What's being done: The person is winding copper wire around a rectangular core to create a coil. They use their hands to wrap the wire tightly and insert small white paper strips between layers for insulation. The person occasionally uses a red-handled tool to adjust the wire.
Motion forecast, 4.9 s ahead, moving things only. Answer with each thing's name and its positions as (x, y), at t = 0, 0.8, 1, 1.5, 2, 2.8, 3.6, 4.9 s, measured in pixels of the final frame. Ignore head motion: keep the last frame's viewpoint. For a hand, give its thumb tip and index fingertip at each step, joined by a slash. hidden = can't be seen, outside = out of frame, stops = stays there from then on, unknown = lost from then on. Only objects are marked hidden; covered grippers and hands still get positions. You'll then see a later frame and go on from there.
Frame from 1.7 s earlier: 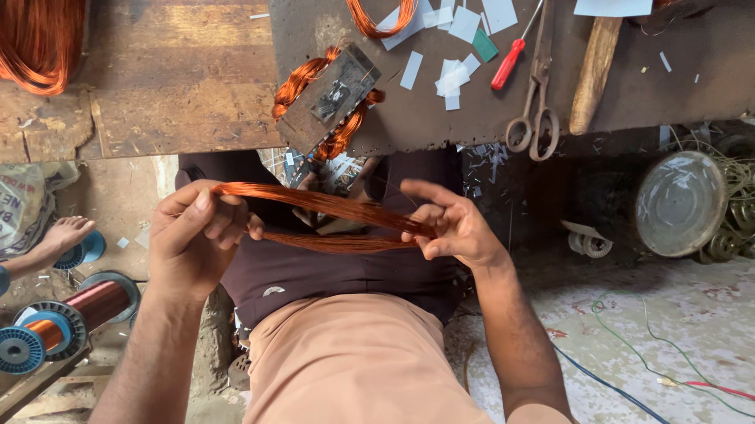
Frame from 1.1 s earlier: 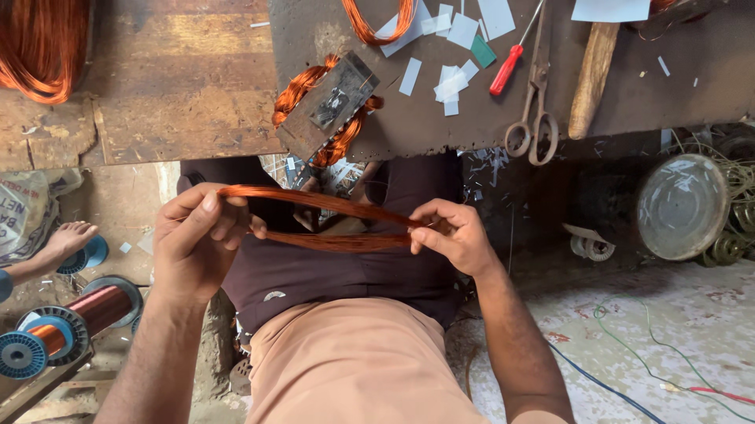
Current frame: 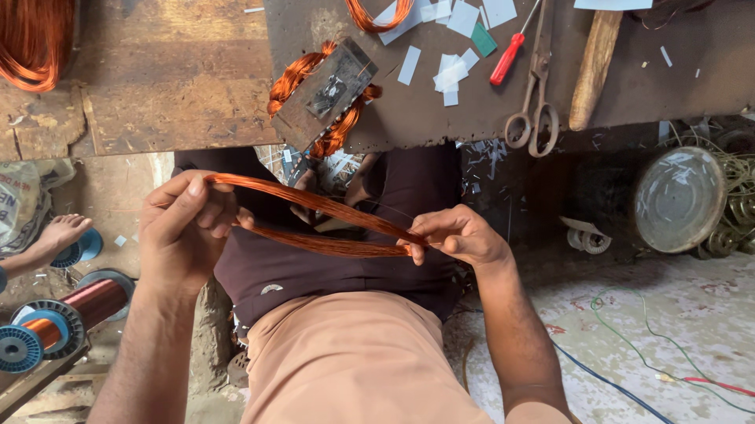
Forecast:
long copper wire coil: (321, 219) (317, 220) (320, 226) (319, 215) (319, 209) (325, 222) (355, 207) (386, 199)
left hand: (194, 184)/(218, 189) (210, 195)/(227, 201) (213, 202)/(228, 206) (199, 197)/(216, 201) (205, 195)/(221, 200) (224, 212)/(238, 216) (268, 197)/(269, 226) (360, 221)/(361, 197)
right hand: (454, 247)/(416, 234) (410, 253)/(400, 248) (412, 260)/(405, 256) (420, 238)/(413, 229) (417, 208)/(408, 188) (431, 228)/(422, 230) (488, 204)/(459, 212) (384, 238)/(388, 224)

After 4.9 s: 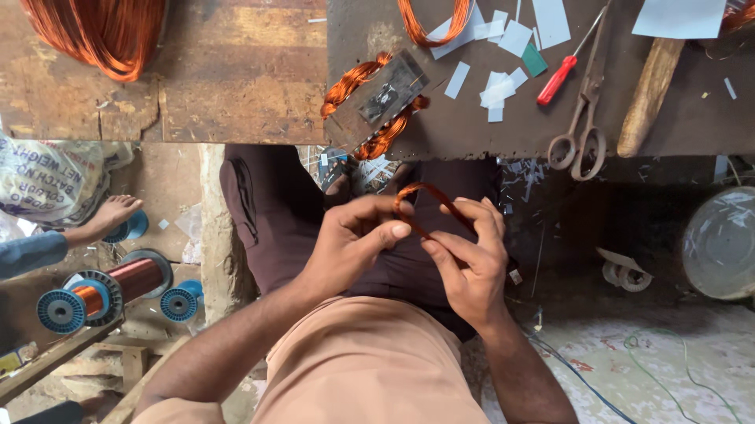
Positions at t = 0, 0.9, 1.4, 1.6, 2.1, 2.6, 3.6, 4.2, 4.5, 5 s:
long copper wire coil: (431, 210) (467, 191) (431, 123) (426, 120) (422, 120) (423, 115) (408, 117) (449, 110) stops
metal stator core with copper windings: (377, 100) (377, 100) (371, 102) (367, 101) (363, 104) (361, 101) (354, 101) (398, 99) stops
small white paper strip: (498, 91) (498, 91) (498, 91) (498, 91) (498, 91) (498, 91) (498, 91) (525, 108) (460, 189) (446, 222)
left hand: (404, 229)/(407, 205) (344, 92)/(326, 68) (335, 91)/(362, 73) (339, 83)/(346, 74) (324, 82)/(344, 65) (347, 78)/(339, 69) (345, 75)/(337, 46) (406, 182)/(405, 168) (450, 191)/(458, 165) (425, 227)/(432, 215)
right hand: (425, 247)/(430, 234) (451, 218)/(461, 213) (403, 125)/(411, 123) (406, 126)/(413, 120) (404, 128)/(412, 123) (406, 125)/(414, 121) (486, 140)/(501, 114) (533, 117)/(537, 108) (470, 194)/(475, 178) (440, 228)/(453, 219)

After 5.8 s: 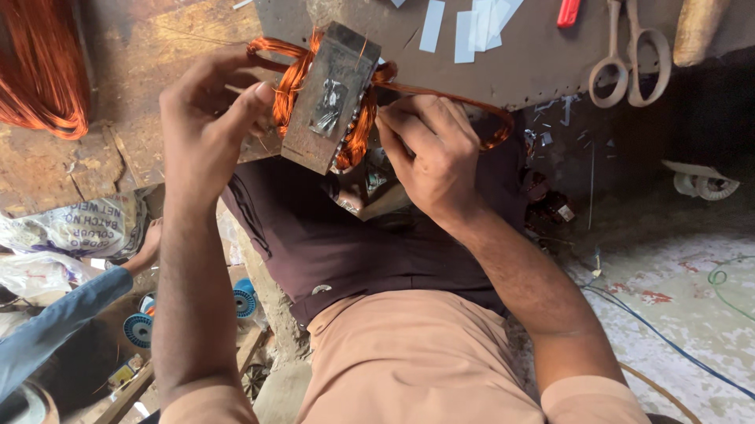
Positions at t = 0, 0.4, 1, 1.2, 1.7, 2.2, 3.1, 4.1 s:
long copper wire coil: (392, 92) (393, 88) (397, 90) (391, 87) (401, 92) (401, 92) (376, 138) (376, 143)
metal stator core with copper windings: (330, 99) (329, 100) (314, 93) (305, 88) (325, 82) (330, 82) (328, 92) (330, 92)
left hand: (267, 84)/(258, 59) (296, 73)/(302, 55) (292, 61)/(283, 62) (290, 57)/(281, 56) (194, 17)/(205, 19) (230, 51)/(239, 43) (264, 98)/(291, 83) (304, 96)/(306, 54)
right hand: (383, 118)/(388, 114) (377, 114)/(381, 101) (374, 129)/(362, 96) (375, 138)/(360, 96) (317, 162)/(343, 148) (393, 97)/(375, 105) (381, 126)/(381, 113) (377, 127)/(377, 115)

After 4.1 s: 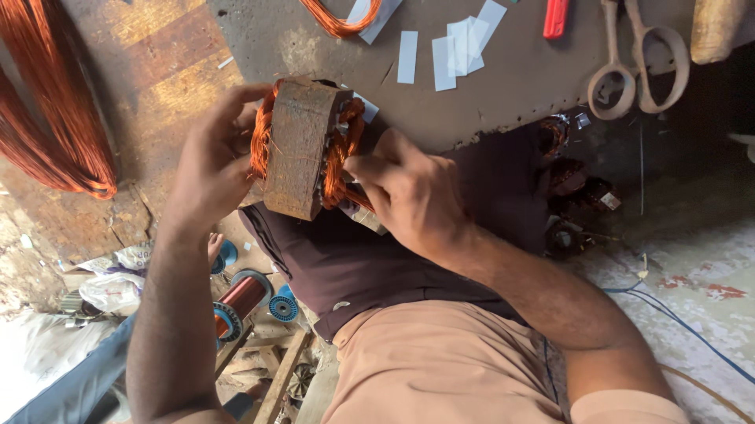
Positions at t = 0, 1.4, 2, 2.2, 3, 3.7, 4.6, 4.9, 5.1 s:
long copper wire coil: (354, 188) (358, 193) (358, 193) (358, 193) (358, 193) (358, 193) (365, 195) (375, 191) (392, 191)
small white paper strip: (444, 64) (444, 64) (450, 108) (444, 168) (402, 264) (356, 176) hidden hidden hidden
left hand: (282, 146)/(279, 106) (211, 153)/(215, 128) (250, 299)/(242, 272) (361, 277)/(349, 259) (390, 276)/(383, 264) (220, 152)/(213, 149) (296, 152)/(293, 133) (252, 113)/(257, 100) (315, 117)/(264, 74)
right hand: (355, 170)/(353, 160) (401, 155)/(396, 129) (438, 159)/(439, 127) (458, 168)/(456, 158) (409, 270)/(408, 257) (358, 176)/(364, 169) (376, 196)/(353, 172) (421, 184)/(411, 166) (466, 199)/(459, 184)

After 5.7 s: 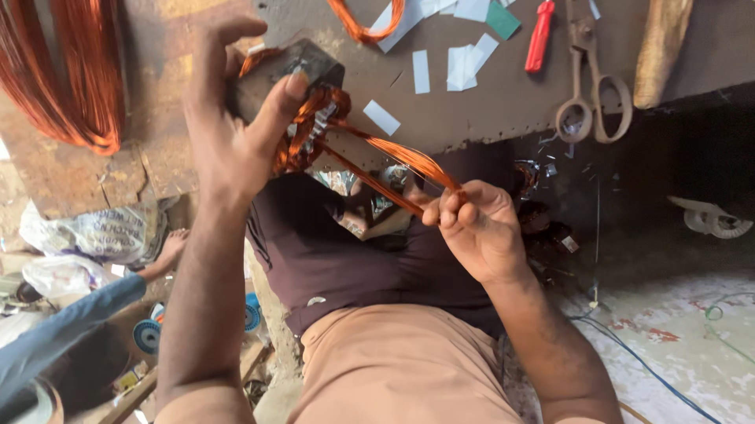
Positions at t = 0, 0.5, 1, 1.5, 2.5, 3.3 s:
long copper wire coil: (375, 165) (374, 171) (392, 172) (425, 163) stops
metal stator core with copper windings: (287, 97) (293, 98) (284, 89) (293, 139) stops
left hand: (301, 86)/(260, 43) (312, 77)/(273, 35) (290, 58)/(237, 1) (248, 116)/(220, 79) (347, 121)/(324, 74) unknown
right hand: (475, 211)/(454, 201) (464, 222)/(436, 222) (499, 237)/(477, 226) (536, 196)/(535, 183) (524, 189)/(527, 181) (539, 189)/(542, 180)

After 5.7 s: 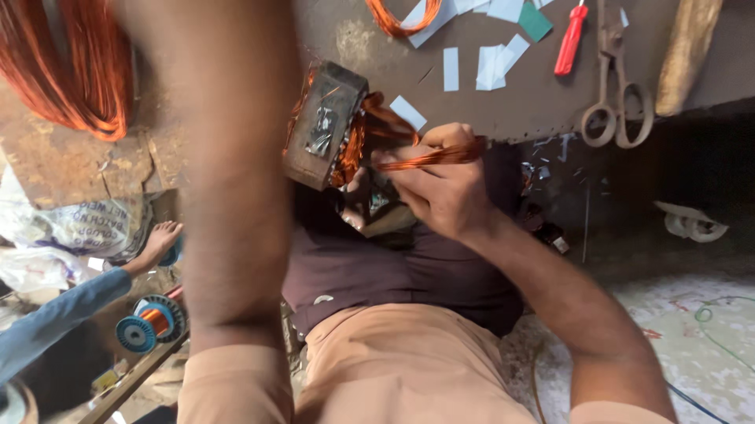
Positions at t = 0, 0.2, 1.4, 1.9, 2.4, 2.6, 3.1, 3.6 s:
long copper wire coil: (415, 147) (405, 141) (398, 141) (390, 139) (391, 134) (393, 133) stops
left hand: outside/(303, 23) (240, 44)/(254, 65) (322, 126)/(325, 107) (302, 124)/(315, 111) (308, 127)/(314, 115) (310, 125)/(314, 116) (316, 127)/(307, 119) (285, 119)/(290, 113)
right hand: (391, 174)/(379, 155) (383, 157)/(373, 144) (383, 147)/(379, 141) (368, 153)/(383, 156) (369, 154)/(380, 155) (367, 148)/(379, 146) stops

